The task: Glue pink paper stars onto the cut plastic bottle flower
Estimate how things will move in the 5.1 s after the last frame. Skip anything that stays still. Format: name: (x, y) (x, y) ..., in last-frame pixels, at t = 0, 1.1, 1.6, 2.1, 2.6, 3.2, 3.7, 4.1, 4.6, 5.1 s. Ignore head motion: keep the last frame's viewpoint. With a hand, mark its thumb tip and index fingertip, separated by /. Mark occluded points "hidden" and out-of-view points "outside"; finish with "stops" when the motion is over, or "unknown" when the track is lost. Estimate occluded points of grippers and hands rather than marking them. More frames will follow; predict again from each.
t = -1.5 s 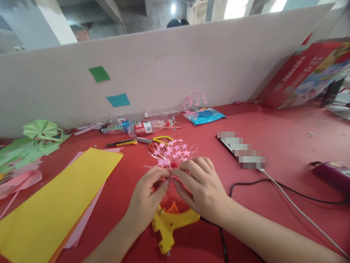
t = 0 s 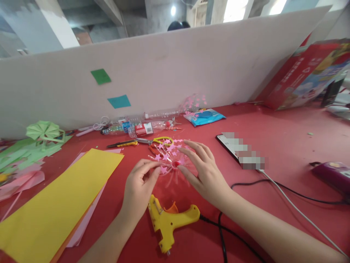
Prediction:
left hand: (159, 167)/(162, 166) (162, 172)/(169, 158) (160, 169)/(164, 155) (145, 162)/(141, 168) (140, 161)/(139, 173) (164, 179)/(168, 158) (158, 177)/(165, 167) (140, 159)/(138, 161) (137, 158)/(133, 155) (156, 171)/(156, 165)
right hand: (179, 165)/(176, 151) (183, 160)/(179, 148) (184, 159)/(180, 147) (188, 157)/(188, 145) (192, 152)/(191, 146) (194, 152)/(185, 148) (206, 145)/(198, 143) (206, 145)/(200, 143) (208, 144)/(205, 141) (200, 142)/(192, 146)

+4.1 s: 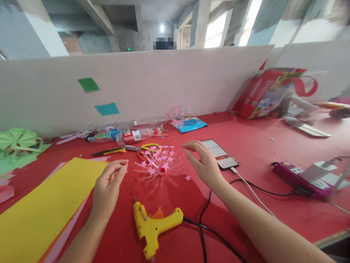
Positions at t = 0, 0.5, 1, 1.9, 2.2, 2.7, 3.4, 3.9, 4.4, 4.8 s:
left hand: (126, 166)/(125, 169) (124, 165)/(120, 163) (143, 178)/(143, 171) (139, 161)/(142, 164) (143, 170)/(143, 163) (137, 148)/(135, 146) (147, 168)/(140, 151) (134, 163)/(128, 154) (149, 181)/(150, 174) (157, 172)/(157, 164)
right hand: (188, 151)/(183, 149) (190, 150)/(188, 147) (184, 148)/(178, 152) (178, 153)/(175, 174) (188, 146)/(185, 151) (185, 150)/(185, 159) (184, 154)/(187, 166) (187, 152)/(188, 156) (177, 156)/(175, 157) (180, 157)/(176, 159)

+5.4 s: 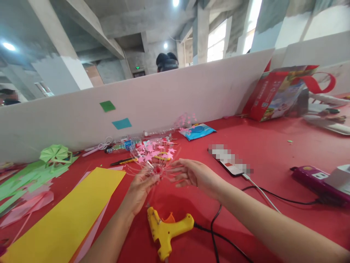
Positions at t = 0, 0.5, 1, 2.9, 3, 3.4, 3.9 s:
cut plastic bottle flower with pink stars: (156, 161) (141, 163) (140, 161) (139, 166) (139, 165) stops
left hand: (160, 175)/(157, 167) (146, 172)/(145, 171) (147, 173)/(143, 167) (149, 176)/(146, 170) (148, 176)/(146, 173) (144, 174)/(142, 171) (144, 174)/(141, 171)
right hand: (179, 160)/(172, 166) (152, 153)/(149, 153) (151, 169)/(150, 173) (152, 169)/(155, 179) (152, 168)/(156, 180) (150, 168)/(143, 168) (149, 174)/(146, 172)

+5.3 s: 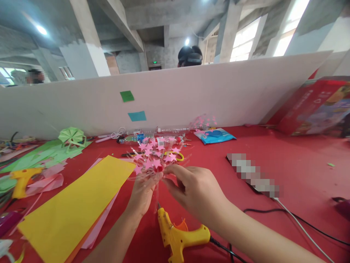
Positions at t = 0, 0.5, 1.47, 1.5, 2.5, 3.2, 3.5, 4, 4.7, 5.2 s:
left hand: (163, 173)/(159, 174) (161, 171)/(157, 167) (159, 170)/(159, 167) (159, 170)/(160, 167) (160, 171)/(156, 169) (160, 171)/(159, 168) (159, 171)/(157, 167) (158, 168)/(155, 165) (161, 171)/(157, 169) (159, 170)/(154, 168)
right hand: (169, 178)/(166, 177) (190, 163)/(180, 168) (171, 174)/(161, 166) (171, 174)/(161, 166) (168, 175)/(158, 173) (169, 174)/(162, 180) (169, 174)/(161, 170) (170, 176)/(165, 175) (170, 173)/(167, 178) (175, 170)/(171, 172)

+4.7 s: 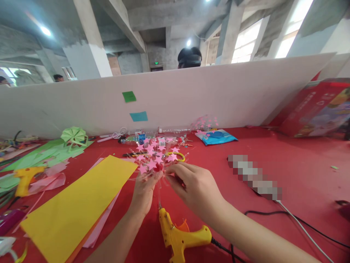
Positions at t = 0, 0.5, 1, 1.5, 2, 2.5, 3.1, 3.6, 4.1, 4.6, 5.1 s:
right hand: (172, 174)/(168, 178) (177, 170)/(173, 173) (169, 177)/(163, 180) (167, 183)/(159, 186) (165, 183)/(156, 181) (164, 183)/(156, 184) (166, 183)/(156, 187) (166, 182)/(158, 179) (183, 174)/(170, 173) (179, 170)/(172, 173) (170, 181)/(167, 187)

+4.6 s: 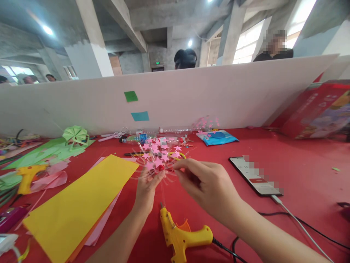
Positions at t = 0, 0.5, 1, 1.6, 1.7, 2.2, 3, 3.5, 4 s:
cut plastic bottle flower with pink stars: (160, 160) (161, 160) (162, 160) (159, 160) (160, 160) (166, 163) (176, 170) stops
left hand: (165, 171)/(159, 167) (165, 174)/(158, 170) (165, 173)/(158, 170) (164, 172)/(158, 167) (164, 171)/(160, 167) (170, 176)/(167, 171) (159, 182)/(160, 164) (143, 169)/(139, 157) (151, 168)/(152, 160)
right hand: (182, 170)/(175, 172) (172, 180)/(169, 186) (172, 178)/(169, 185) (183, 170)/(180, 175) (191, 158)/(188, 163) (181, 157)/(178, 155) (194, 159)/(191, 155) (220, 193)/(217, 196) (219, 197)/(216, 201)

